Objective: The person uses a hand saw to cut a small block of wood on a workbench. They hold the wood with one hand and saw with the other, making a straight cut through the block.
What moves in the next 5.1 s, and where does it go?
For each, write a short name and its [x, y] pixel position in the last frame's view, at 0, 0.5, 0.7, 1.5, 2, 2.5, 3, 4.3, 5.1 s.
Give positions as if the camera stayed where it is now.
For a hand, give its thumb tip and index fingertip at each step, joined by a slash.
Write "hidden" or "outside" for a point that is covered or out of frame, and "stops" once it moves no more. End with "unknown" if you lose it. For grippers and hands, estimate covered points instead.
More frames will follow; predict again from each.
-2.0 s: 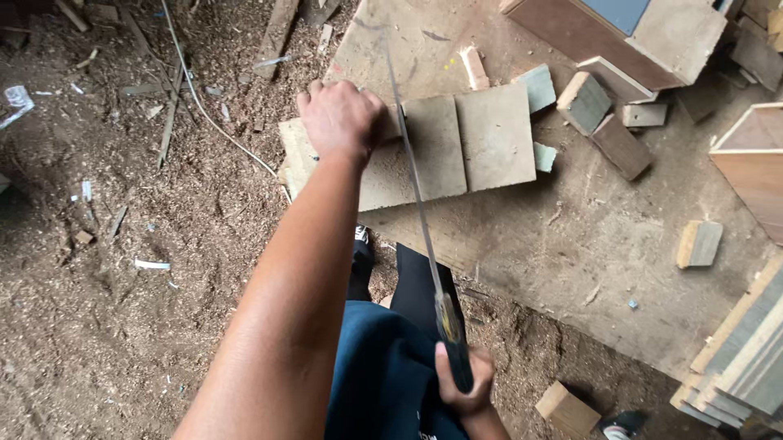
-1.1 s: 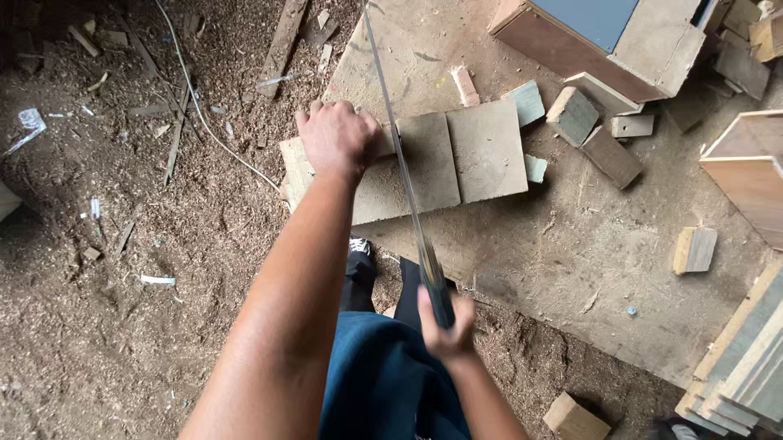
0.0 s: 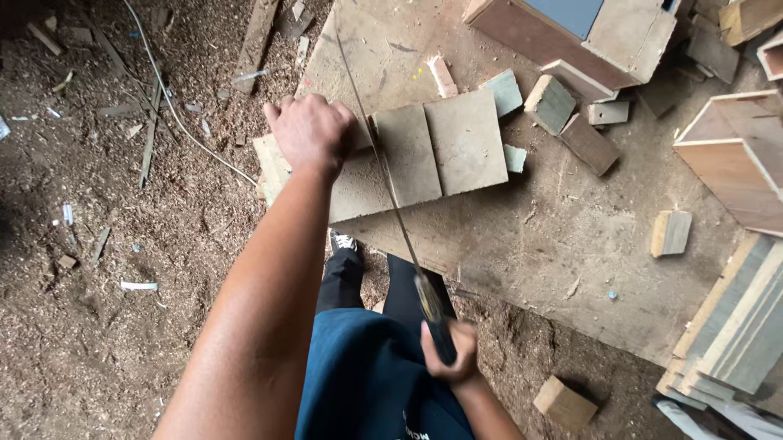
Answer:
hand saw with black handle: [394, 205] [369, 127] [397, 209] [397, 215] [397, 214] [386, 177] [389, 206] [385, 167] [389, 191]
small wood block: [357, 136] [354, 135] [358, 136] [360, 141] [357, 144] [358, 134] [360, 155] [366, 153] [364, 151]
left hand: [333, 107]/[326, 132] [329, 106]/[324, 132] [330, 108]/[325, 131] [334, 114]/[328, 137] [333, 115]/[325, 139] [336, 106]/[323, 127] [345, 121]/[325, 125] stops
right hand: [424, 321]/[428, 336] [397, 234]/[400, 259] [420, 321]/[425, 341] [416, 328]/[420, 346] [417, 326]/[421, 346] [417, 291]/[420, 304] [417, 325]/[421, 343] [401, 272]/[407, 296] [413, 314]/[416, 333]

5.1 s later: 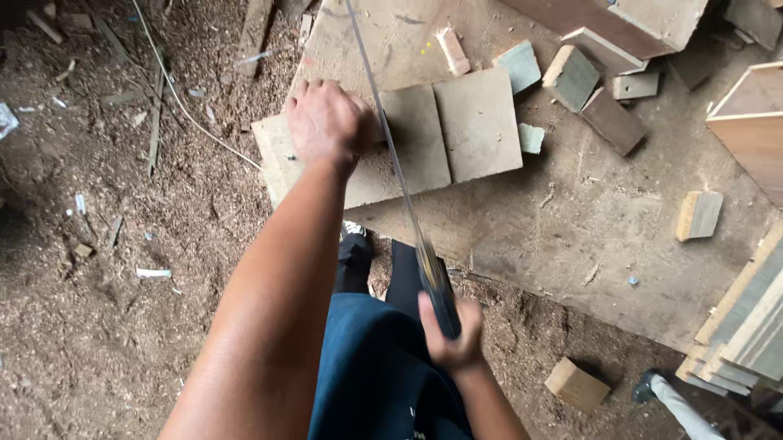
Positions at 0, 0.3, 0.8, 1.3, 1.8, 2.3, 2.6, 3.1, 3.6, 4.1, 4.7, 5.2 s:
hand saw with black handle: [399, 171] [397, 164] [393, 145] [415, 221] [400, 149] [394, 113] [408, 199] [400, 173] [389, 139] [397, 152] [400, 161] [414, 193]
left hand: [349, 98]/[343, 111] [347, 91]/[339, 103] [353, 93]/[345, 102] [350, 93]/[349, 108] [351, 91]/[347, 109] [348, 91]/[342, 99] [347, 91]/[342, 107] [344, 88]/[342, 108] [342, 88]/[340, 96] [350, 99]/[347, 117] stops
right hand: [424, 301]/[427, 320] [421, 286]/[426, 310] [404, 264]/[410, 289] [430, 350]/[437, 374] [419, 283]/[425, 311] [410, 233]/[416, 257] [439, 335]/[440, 350] [429, 300]/[432, 318] [408, 262]/[413, 280] [420, 274]/[426, 294] [427, 291]/[427, 305] [443, 325]/[444, 340]

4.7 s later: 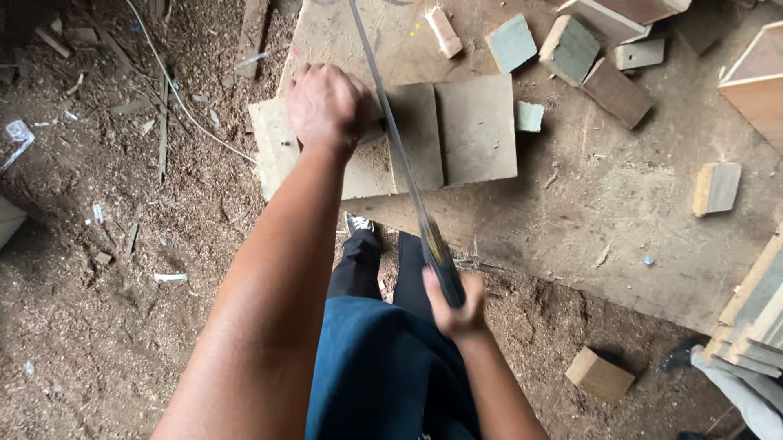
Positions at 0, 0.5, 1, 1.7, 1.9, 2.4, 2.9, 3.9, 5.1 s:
hand saw with black handle: [398, 144] [413, 177] [400, 160] [419, 190] [391, 109] [401, 138] [428, 198] [384, 77] [386, 111]
small wood block: [369, 108] [376, 103] [370, 102] [370, 97] [370, 94] [370, 95] [380, 97] [372, 90] [377, 105]
left hand: [345, 78]/[344, 99] [347, 79]/[346, 102] [341, 74]/[345, 97] [341, 69]/[341, 90] [344, 70]/[344, 89] [355, 70]/[349, 87] [353, 70]/[351, 86] [347, 59]/[343, 62] [362, 79]/[357, 93]
right hand: [429, 276]/[430, 290] [446, 310]/[448, 325] [431, 298]/[433, 314] [449, 312]/[451, 328] [423, 237]/[429, 259] [437, 275]/[441, 292] [450, 310]/[452, 331] [419, 210]/[424, 234] [386, 244]/[392, 253]

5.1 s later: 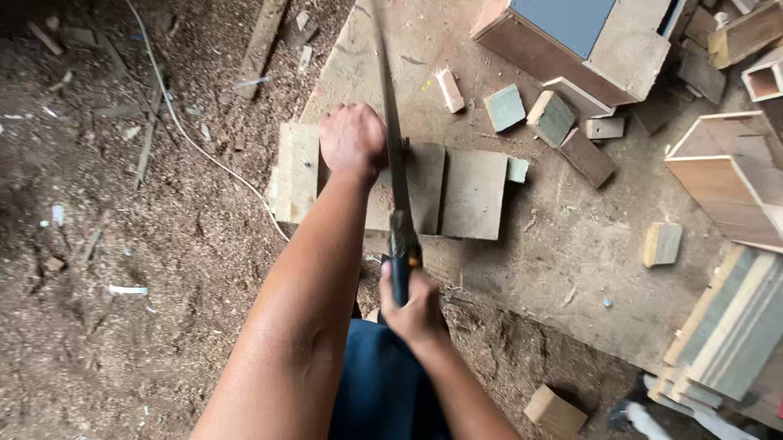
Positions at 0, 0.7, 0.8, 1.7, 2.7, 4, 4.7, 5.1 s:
hand saw with black handle: [395, 153] [410, 132] [409, 147] [419, 221] [403, 137] [447, 209] [486, 219] [492, 191]
small wood block: [384, 148] [388, 148] [389, 157] [388, 140] [388, 138] [383, 121] [400, 163] [395, 157]
left hand: [374, 125]/[366, 136] [378, 125]/[372, 138] [381, 118]/[371, 127] [378, 114]/[366, 118] [363, 112]/[356, 126] [366, 98]/[356, 85] [390, 175]/[386, 123] [374, 218]/[373, 113]
right hand: [387, 271]/[391, 280] [410, 241]/[408, 267] [416, 252]/[412, 271] [439, 340]/[436, 347] [414, 253]/[414, 273] [473, 329]/[474, 349] [495, 315]/[492, 326] [504, 279]/[500, 292]

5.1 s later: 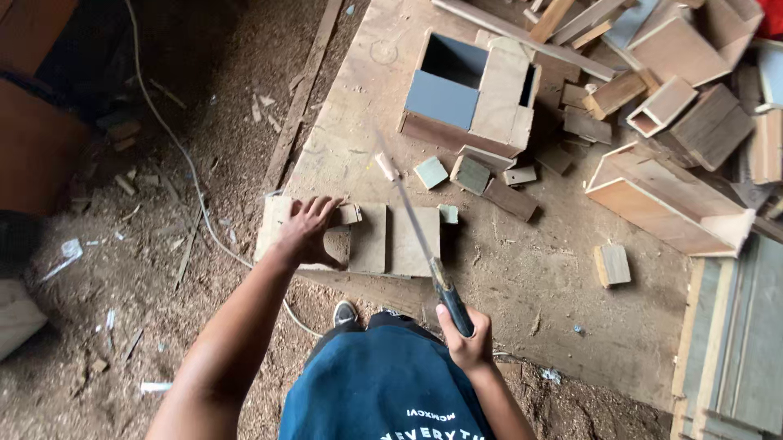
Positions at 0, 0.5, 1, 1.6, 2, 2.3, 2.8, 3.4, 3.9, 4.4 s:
hand saw with black handle: [420, 235] [420, 222] [372, 196] [360, 201] [364, 212] [369, 213] [372, 223] [371, 227] [361, 205] [363, 203]
small wood block: [341, 216] [335, 210] [335, 210] [339, 205] [342, 206] [349, 202] stops
low wooden workbench with raised slats: [351, 238] [351, 238] [361, 226] stops
left hand: [343, 276]/[336, 197] [273, 183]/[256, 184] [285, 229]/[272, 227] [356, 216]/[337, 197] [354, 209]/[338, 200] [342, 177]/[339, 191] [335, 180]/[334, 198] [335, 189]/[335, 208] stops
right hand: [443, 307]/[445, 322] [447, 298]/[451, 313] [410, 273]/[416, 291] [391, 276]/[399, 291] [396, 286]/[405, 301] [396, 288]/[405, 302] [403, 307]/[415, 322] [389, 284]/[399, 302] [387, 274]/[397, 293] [388, 272]/[397, 290]

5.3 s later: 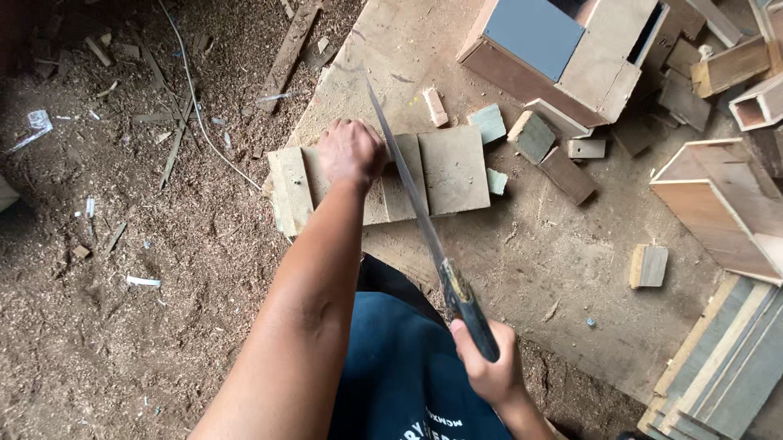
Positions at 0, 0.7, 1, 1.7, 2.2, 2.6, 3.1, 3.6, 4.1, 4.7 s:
hand saw with black handle: [422, 218] [397, 169] [412, 210] [421, 194] [396, 173] [416, 215] [414, 220] [406, 186] [397, 169] [403, 178]
right hand: [453, 318]/[457, 340] [422, 263]/[429, 287] [438, 313]/[447, 334] [454, 282]/[464, 310] [406, 269]/[416, 286] [436, 317]/[441, 337] [441, 330]/[449, 354] [431, 289]/[439, 311] [421, 259]/[432, 279] [425, 263]/[437, 286]

